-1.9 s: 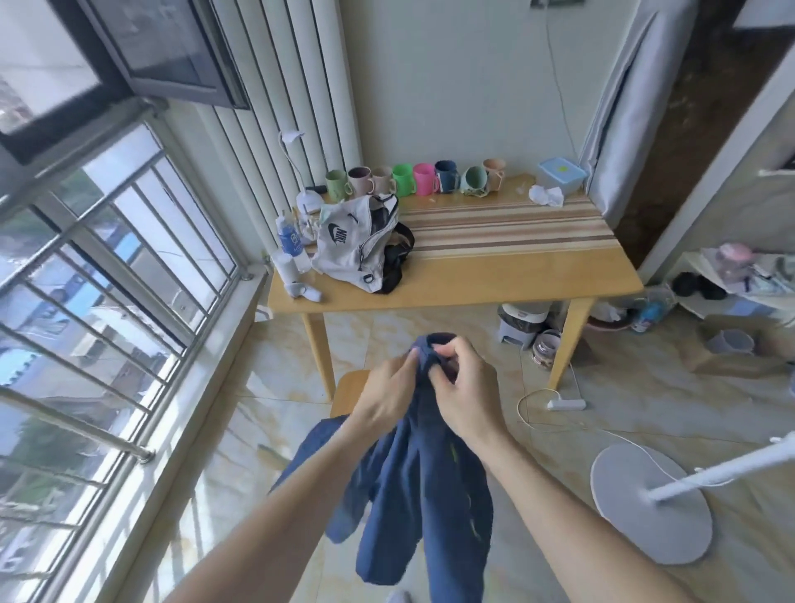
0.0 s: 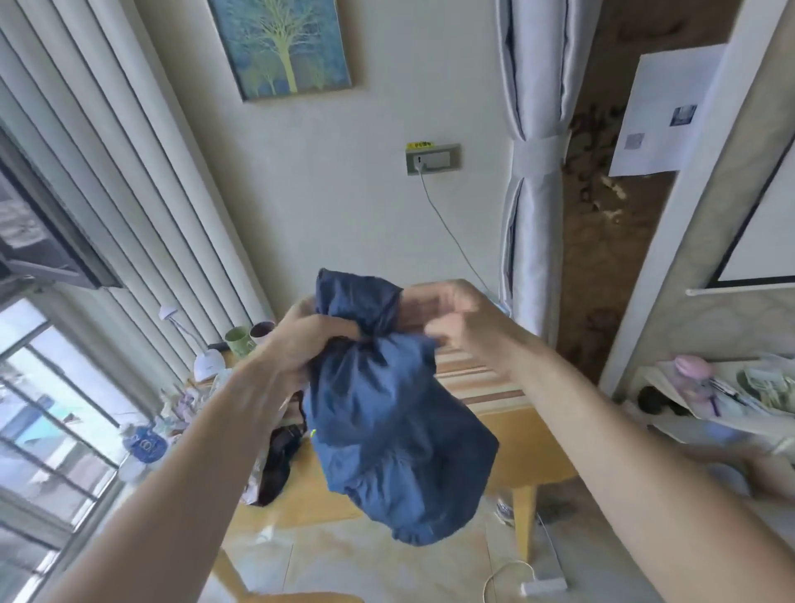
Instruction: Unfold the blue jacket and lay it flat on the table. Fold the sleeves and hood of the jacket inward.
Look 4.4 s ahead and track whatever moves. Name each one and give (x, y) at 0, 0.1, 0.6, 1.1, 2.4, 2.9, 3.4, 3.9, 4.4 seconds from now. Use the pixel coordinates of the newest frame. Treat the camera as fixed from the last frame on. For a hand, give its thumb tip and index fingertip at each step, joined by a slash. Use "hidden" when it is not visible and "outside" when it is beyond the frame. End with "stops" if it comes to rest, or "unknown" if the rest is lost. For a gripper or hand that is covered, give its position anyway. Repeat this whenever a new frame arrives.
blue hooded jacket: (391, 416) (408, 398) (416, 353) (418, 341) (397, 385) (396, 398) (398, 404) (397, 395) (392, 373)
left hand: (356, 345)/(361, 327) (355, 316)/(356, 297) (254, 309)/(264, 300) (263, 345)/(264, 346) (322, 422)/(326, 426) (339, 439)/(338, 432) (360, 419)/(344, 416) (362, 348)/(364, 350) (350, 309)/(348, 310)
right hand: (417, 341)/(382, 318) (431, 378)/(423, 318) (486, 276)/(480, 283) (454, 282)/(452, 288) (472, 417)/(477, 419) (470, 429)/(470, 430) (452, 424)/(471, 402) (434, 347)/(438, 340) (403, 299)/(402, 291)

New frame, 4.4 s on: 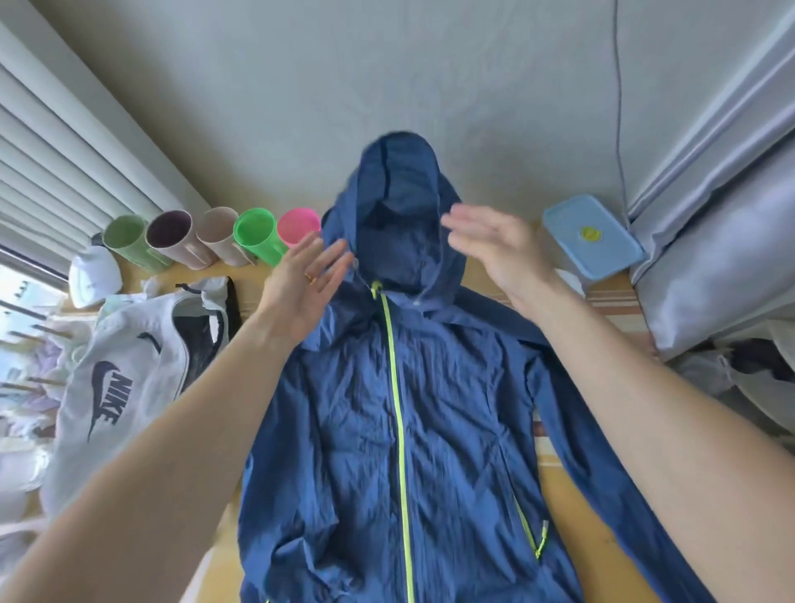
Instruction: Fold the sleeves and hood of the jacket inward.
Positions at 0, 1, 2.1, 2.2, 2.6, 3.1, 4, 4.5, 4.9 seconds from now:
blue hooded jacket: (404, 410) (418, 407) (385, 417) (384, 414) (417, 406) (417, 406) (395, 423) (326, 464) (405, 419)
left hand: (322, 244)/(322, 236) (432, 279)/(425, 281) (310, 395)/(304, 367) (303, 380)/(308, 371) (364, 376)/(332, 361) (330, 344)/(310, 354) (256, 416)/(259, 437) (223, 367)/(248, 365) (310, 326)/(324, 352)
right hand: (451, 243)/(450, 213) (687, 445)/(702, 465) (505, 371)/(498, 353) (538, 366)/(535, 353) (545, 396)/(549, 348) (466, 372)/(480, 349) (309, 542)/(315, 507) (338, 393)/(333, 364) (512, 410)/(526, 398)

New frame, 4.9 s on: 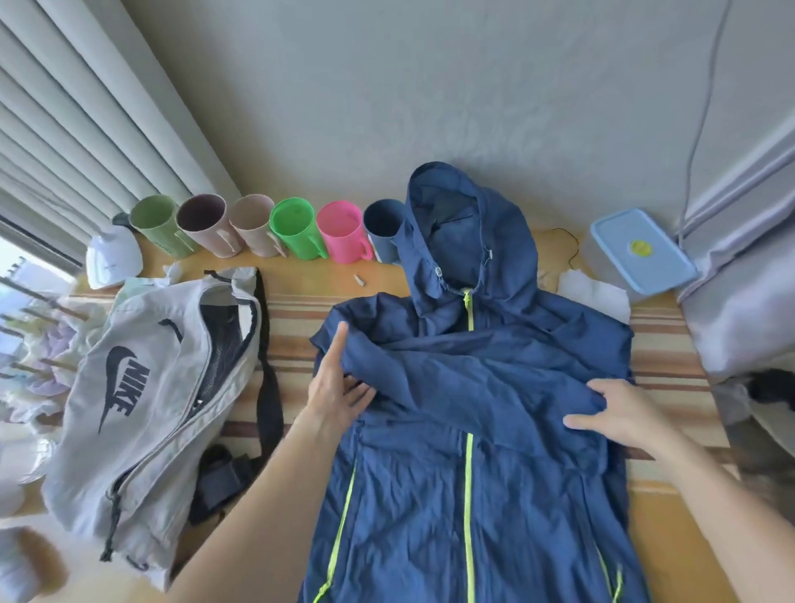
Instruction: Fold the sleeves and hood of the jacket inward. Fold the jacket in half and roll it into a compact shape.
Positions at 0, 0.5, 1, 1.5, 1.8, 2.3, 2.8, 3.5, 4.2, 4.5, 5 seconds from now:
blue hooded jacket: (472, 429) (492, 399) (504, 363) (504, 363) (494, 336) (478, 439) (485, 476) (466, 479) (494, 437) (472, 386) (473, 378)
left hand: (355, 323)/(360, 353) (350, 366)/(350, 342) (391, 348)/(385, 316) (425, 190)/(394, 199) (415, 197)/(412, 197) (388, 432)/(408, 414) (454, 409)/(443, 368) (338, 594)/(300, 579) (321, 405)/(338, 400) (408, 335)/(361, 290) (364, 304)/(371, 289)
right hand: (562, 427)/(576, 415) (600, 357)/(600, 358) (580, 339)/(599, 313) (534, 195)/(549, 202) (490, 192)/(487, 184) (551, 457)/(536, 447) (513, 420)/(522, 378) outside (688, 413)/(688, 408) (569, 357)/(592, 323) (531, 396)/(551, 382)

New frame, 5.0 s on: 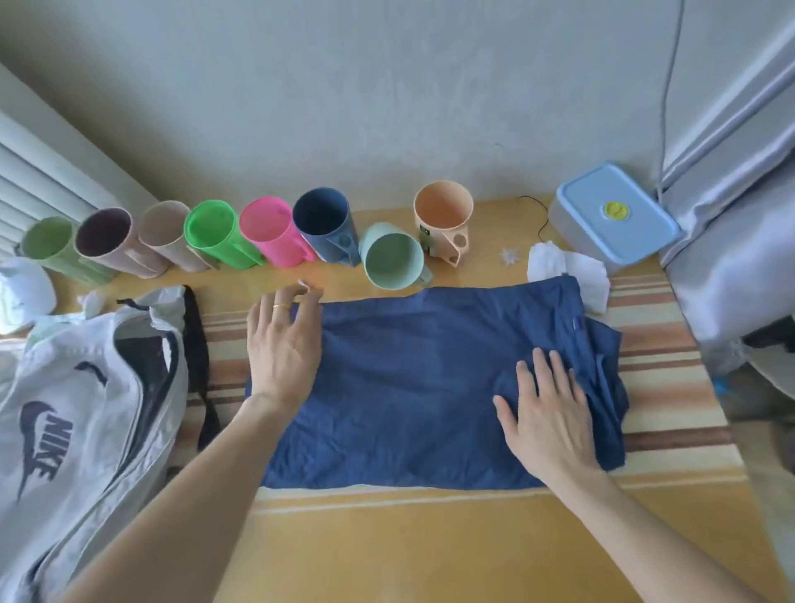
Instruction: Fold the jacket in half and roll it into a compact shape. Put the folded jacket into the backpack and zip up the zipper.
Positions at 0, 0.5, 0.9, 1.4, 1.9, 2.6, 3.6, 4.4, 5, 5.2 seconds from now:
blue hooded jacket: (435, 388) (462, 399) (455, 400) (353, 386) (349, 405) (337, 443) (274, 490) (230, 566) (155, 471) (110, 447)
left hand: (300, 318)/(306, 299) (446, 404)/(447, 357) (471, 427)/(466, 380) (251, 399)/(287, 401) (309, 443)/(289, 433) (344, 463)/(341, 415) (252, 480)/(213, 480) (203, 496)/(248, 489) (155, 490)/(144, 458) (109, 459)/(117, 444)
right hand: (503, 397)/(527, 375) (528, 412)/(554, 369) (584, 424)/(634, 376) (280, 436)/(278, 389) (343, 430)/(357, 377) (394, 452)/(425, 418) (292, 464)/(318, 426) outside/(203, 459) (145, 457)/(189, 388) (72, 481)/(154, 411)

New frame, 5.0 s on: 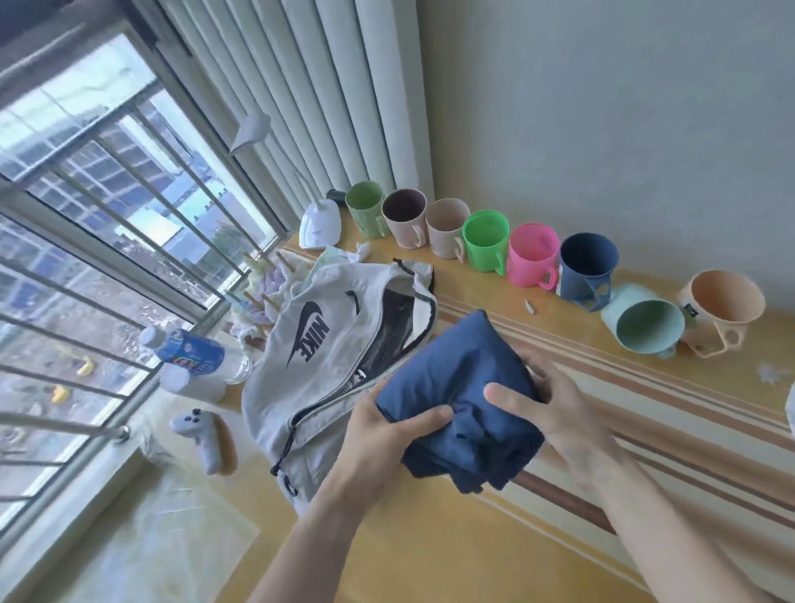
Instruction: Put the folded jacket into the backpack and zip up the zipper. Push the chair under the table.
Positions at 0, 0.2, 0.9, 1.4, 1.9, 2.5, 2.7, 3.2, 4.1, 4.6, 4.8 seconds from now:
blue hooded jacket: (462, 404) (421, 370) (392, 360) (379, 359) (322, 337) hidden hidden hidden hidden hidden hidden
left hand: (451, 417)/(434, 388) (419, 377)/(408, 368) (309, 398)/(318, 395) (267, 376)/(287, 336) (285, 398)/(290, 347) (278, 457)/(285, 454) (274, 455)/(272, 448) (272, 463)/(266, 468) outside outside outside
right hand: (481, 393)/(492, 357) (417, 382)/(434, 357) (392, 352)/(424, 329) (376, 344)/(410, 327) (302, 341)/(329, 320) (291, 449)/(293, 433) (290, 443)/(283, 448) (372, 297)/(361, 293) outside outside outside

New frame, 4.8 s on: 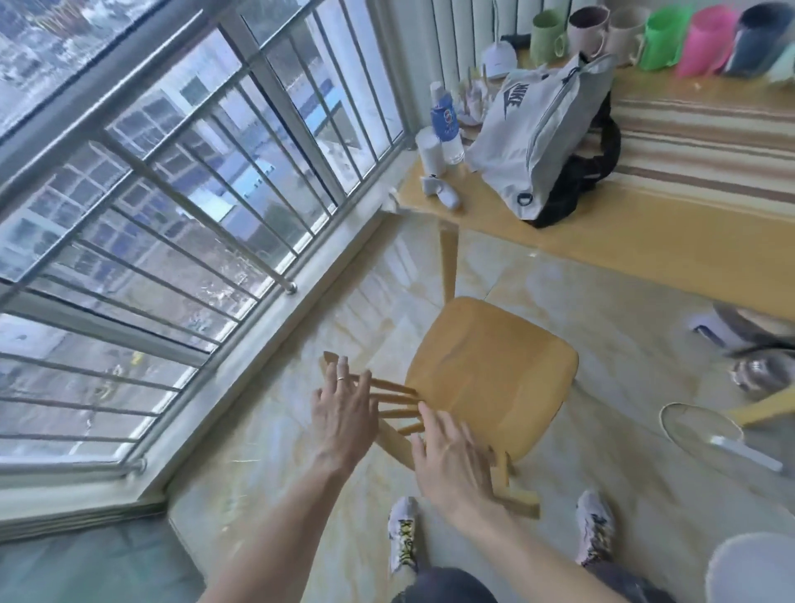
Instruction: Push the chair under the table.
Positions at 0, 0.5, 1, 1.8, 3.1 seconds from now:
wooden chair: (466, 398) (387, 400) (402, 397) (479, 325) (593, 255)
left hand: (376, 405)/(365, 379) (342, 405)/(336, 369) (367, 407)/(377, 406) (431, 332)/(426, 320) (553, 248)/(556, 246)
right hand: (416, 431)/(424, 397) (393, 479)/(404, 456) (418, 441)/(422, 448) (494, 365)/(521, 370) (628, 260)/(663, 255)

